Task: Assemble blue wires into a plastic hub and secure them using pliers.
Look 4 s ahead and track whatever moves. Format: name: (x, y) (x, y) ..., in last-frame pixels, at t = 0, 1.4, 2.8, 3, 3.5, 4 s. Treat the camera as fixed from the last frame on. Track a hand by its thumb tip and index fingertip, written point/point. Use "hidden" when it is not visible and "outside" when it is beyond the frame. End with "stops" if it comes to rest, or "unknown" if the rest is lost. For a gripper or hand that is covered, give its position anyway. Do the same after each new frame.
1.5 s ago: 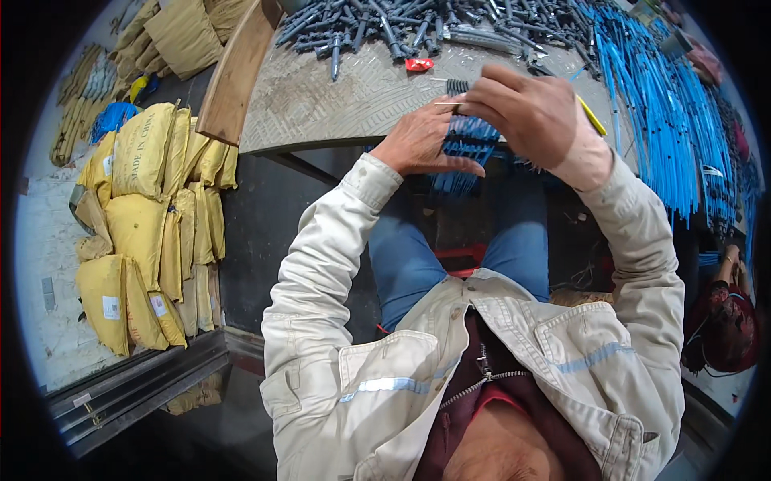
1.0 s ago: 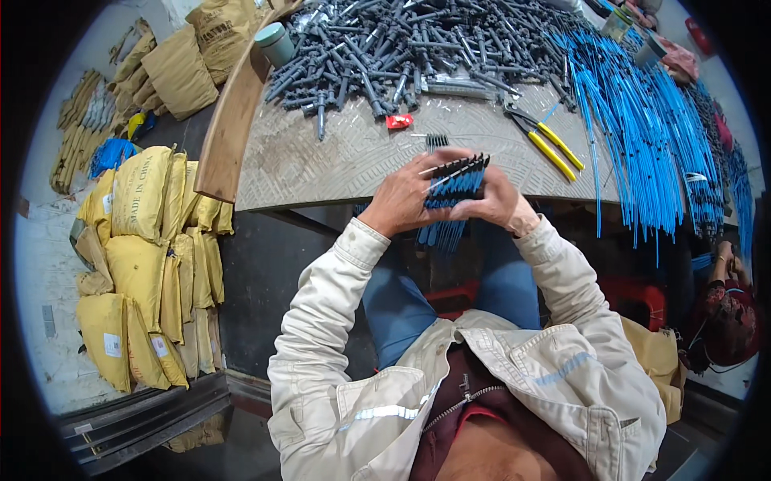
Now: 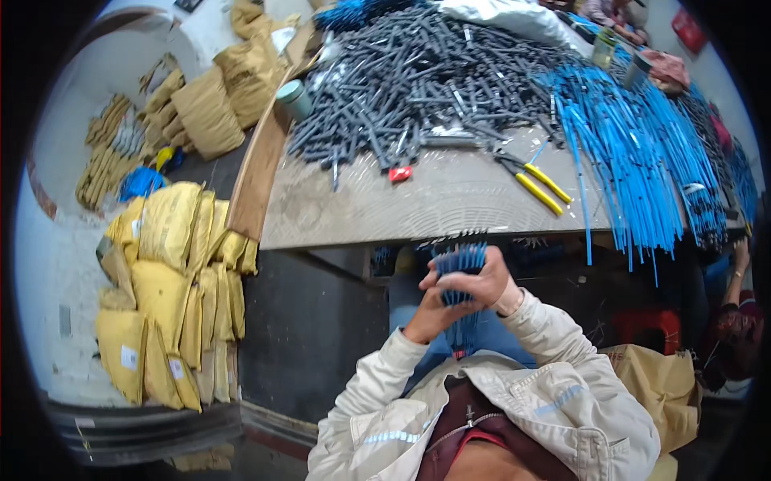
bundle of blue wire ribs: (460, 277) (481, 261) (446, 270) (445, 271) (440, 275) (436, 274)
gray slotted plastic hub: hidden (453, 71) (393, 224) stops
left hand: (474, 307)/(473, 280) (455, 70)/(439, 74) (367, 224)/(391, 203) stops
right hand: (445, 276)/(435, 267) (469, 267)/(457, 255) (434, 267)/(422, 268) (431, 268)/(421, 263) (425, 270)/(413, 262) (421, 268)/(410, 261)

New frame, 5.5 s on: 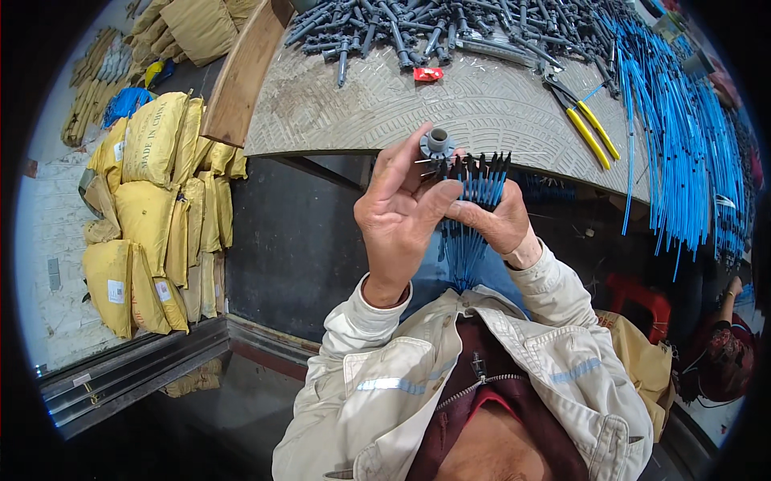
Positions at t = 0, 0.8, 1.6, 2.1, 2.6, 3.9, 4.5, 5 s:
bundle of blue wire ribs: (470, 219) (451, 227) (437, 253) (438, 248) (431, 274) (424, 298) (391, 242) (391, 238)
gray slotted plastic hub: (437, 144) (402, 158) (395, 207) (396, 204) (386, 227) (390, 246) (338, 218) (348, 213)
left hand: (446, 179)/(425, 129) (408, 177)/(395, 144) (378, 225)/(400, 180) (385, 218)/(397, 196) (377, 233)/(393, 213) (370, 278)/(407, 225) (353, 235)/(335, 197) (347, 228)/(340, 192)
right hand: (446, 209)/(444, 188) (425, 205)/(429, 166) (428, 233)/(424, 201) (418, 232)/(418, 206) (407, 236)/(401, 224) (407, 285)/(404, 259) (386, 244)/(398, 229) (387, 238)/(390, 220)

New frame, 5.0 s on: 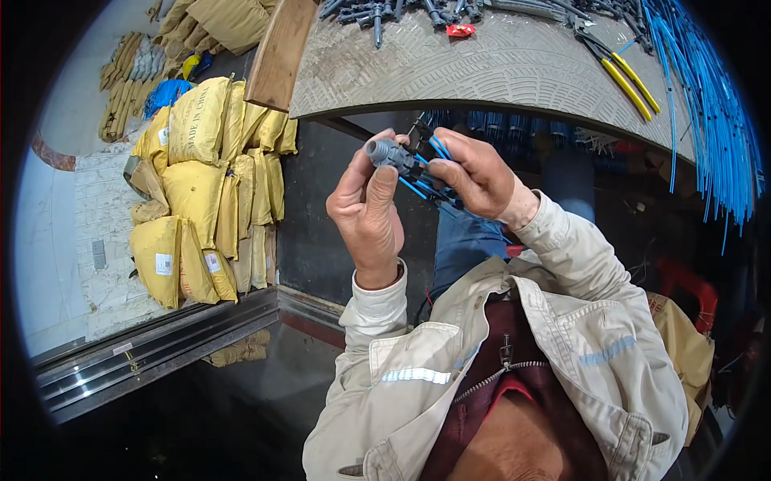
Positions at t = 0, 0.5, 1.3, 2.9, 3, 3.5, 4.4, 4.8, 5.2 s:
bundle of blue wire ribs: (431, 180) (453, 206) (418, 197) (438, 204) (440, 205) (476, 243) hidden hidden hidden
gray slotted plastic hub: (387, 154) (399, 164) (375, 174) (402, 209) (405, 209) (432, 228) (500, 167) (470, 196) (480, 196)
yellow-handled pliers: (617, 70) (617, 70) (617, 70) (617, 70) (617, 70) (617, 70) (604, 57) (630, 94) (563, 183)
left hand: (385, 166)/(379, 136) (407, 178)/(394, 148) (376, 187)/(372, 155) (422, 215)/(416, 184) (428, 211)/(418, 183) (464, 225)/(449, 209) (518, 177)/(507, 155) (494, 191)/(480, 177) (500, 195)/(486, 175)
right hand: (428, 182)/(430, 165) (432, 190)/(420, 162) (435, 191)/(412, 165) (459, 222)/(447, 212) (460, 223)/(450, 212) (480, 221)/(481, 214) (604, 72)/(622, 70) (613, 108)/(608, 99) (596, 188)/(582, 167)

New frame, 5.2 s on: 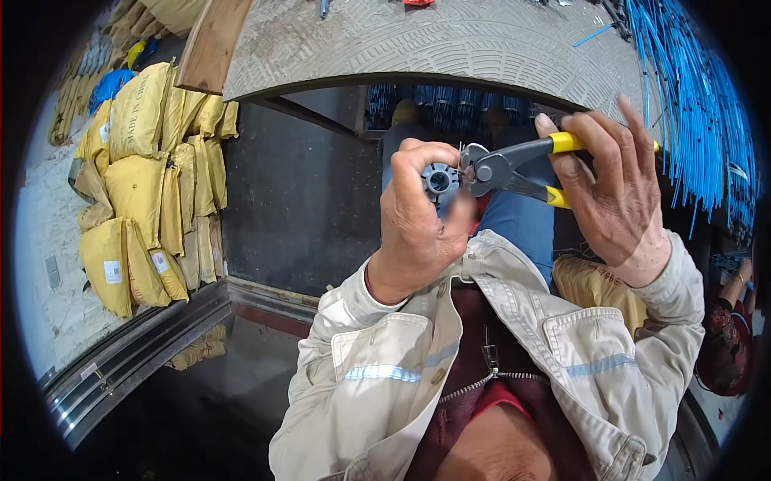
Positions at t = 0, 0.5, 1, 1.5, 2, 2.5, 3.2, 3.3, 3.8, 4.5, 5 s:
bundle of blue wire ribs: hidden hidden hidden (437, 203) hidden hidden hidden hidden (444, 189) (430, 213) (429, 212)
gray slotted plastic hub: (440, 182) (440, 167) (440, 156) (460, 207) (461, 227) (467, 219) (466, 185) (467, 181) (421, 178) (391, 210) (393, 204)
yellow-handled pliers: (536, 168) (523, 154) (517, 138) (550, 220) (542, 256) (543, 248) (532, 177) (526, 178) (500, 120) (525, 176) (515, 185)
left hand: (462, 180)/(447, 159) (461, 172)/(448, 147) (463, 166)/(445, 137) (488, 235)/(503, 181) (487, 272)/(511, 202) (486, 277)/(516, 214) (516, 215)/(502, 157) (516, 212)/(501, 156) (485, 215)/(460, 121) (453, 207)/(440, 194) (455, 207)/(440, 190)
right hand: (571, 174)/(559, 152) (524, 138)/(527, 132) (535, 123)/(533, 104) (584, 255)/(564, 212) (580, 286)/(556, 241) (595, 293)/(559, 270) (557, 189)/(548, 165) (540, 192)/(541, 172) (467, 178)/(477, 162) (550, 141)/(540, 115) (527, 160)/(535, 144)

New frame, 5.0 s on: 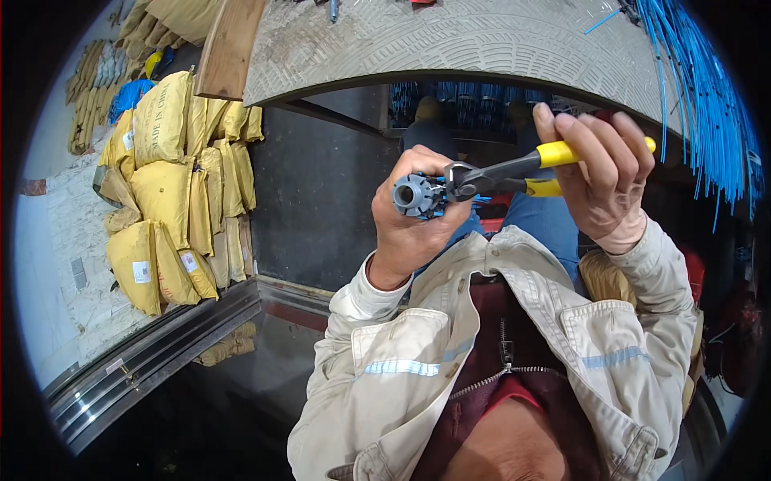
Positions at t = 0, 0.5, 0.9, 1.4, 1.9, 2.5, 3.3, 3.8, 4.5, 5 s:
bundle of blue wire ribs: (448, 202) (459, 218) (466, 213) (450, 202) (453, 199) (456, 196) (467, 205) (490, 222) (368, 183) (530, 130)
gray slotted plastic hub: (412, 195) (431, 227) (438, 217) (424, 205) (441, 196) (409, 185) (426, 192) (457, 201) (206, 223) (383, 174)
yellow-handled pliers: (528, 171) (532, 230) (546, 236) (534, 216) (530, 184) (515, 167) (544, 172) (556, 187) (541, 38) (541, 38)
left hand: (474, 197)/(457, 179) (486, 280)/(500, 201) (480, 278)/(501, 194) (482, 263)/(491, 185) (502, 236)/(488, 170) (469, 218)/(454, 167) (447, 236)/(456, 163) (484, 249)/(488, 177) (197, 242)/(217, 194) (361, 165)/(391, 156)
right hand: (543, 148)/(549, 130) (579, 275)/(550, 208) (604, 286)/(560, 235) (602, 258)/(565, 193) (576, 202)/(570, 160) (552, 200)/(555, 168) (582, 198)/(582, 180) (599, 214)/(597, 180) (504, 185)/(502, 181) (447, 176)/(446, 134)

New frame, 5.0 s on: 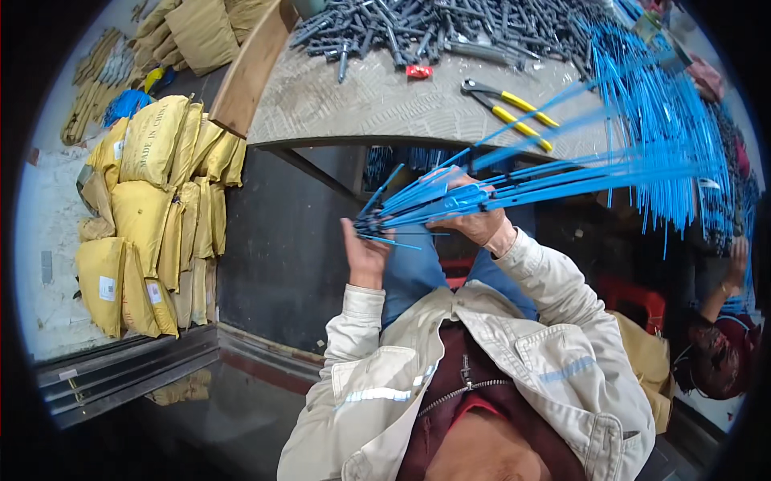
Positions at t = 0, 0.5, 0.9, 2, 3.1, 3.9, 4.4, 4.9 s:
bundle of blue wire ribs: (494, 190) (412, 189) (427, 213) (430, 220) (433, 223) (408, 198) (391, 190) (470, 238)
gray slotted plastic hub: (364, 226) (430, 286) (430, 285) (431, 285) (434, 288) (433, 287) (422, 289) (419, 283)
left hand: (340, 219)/(368, 214) (403, 212)/(407, 201) (419, 221)/(425, 221) (435, 241)/(430, 247) (421, 234)/(430, 241) (418, 251)/(420, 238) (405, 252)/(408, 237) (461, 259)/(466, 238)
right hand: (426, 225)/(427, 189) (425, 198)/(417, 203) (433, 236)/(431, 224) (449, 243)/(454, 223) (439, 224)/(454, 227) (448, 221)/(433, 193) (436, 61)/(444, 53) (518, 138)/(495, 121)

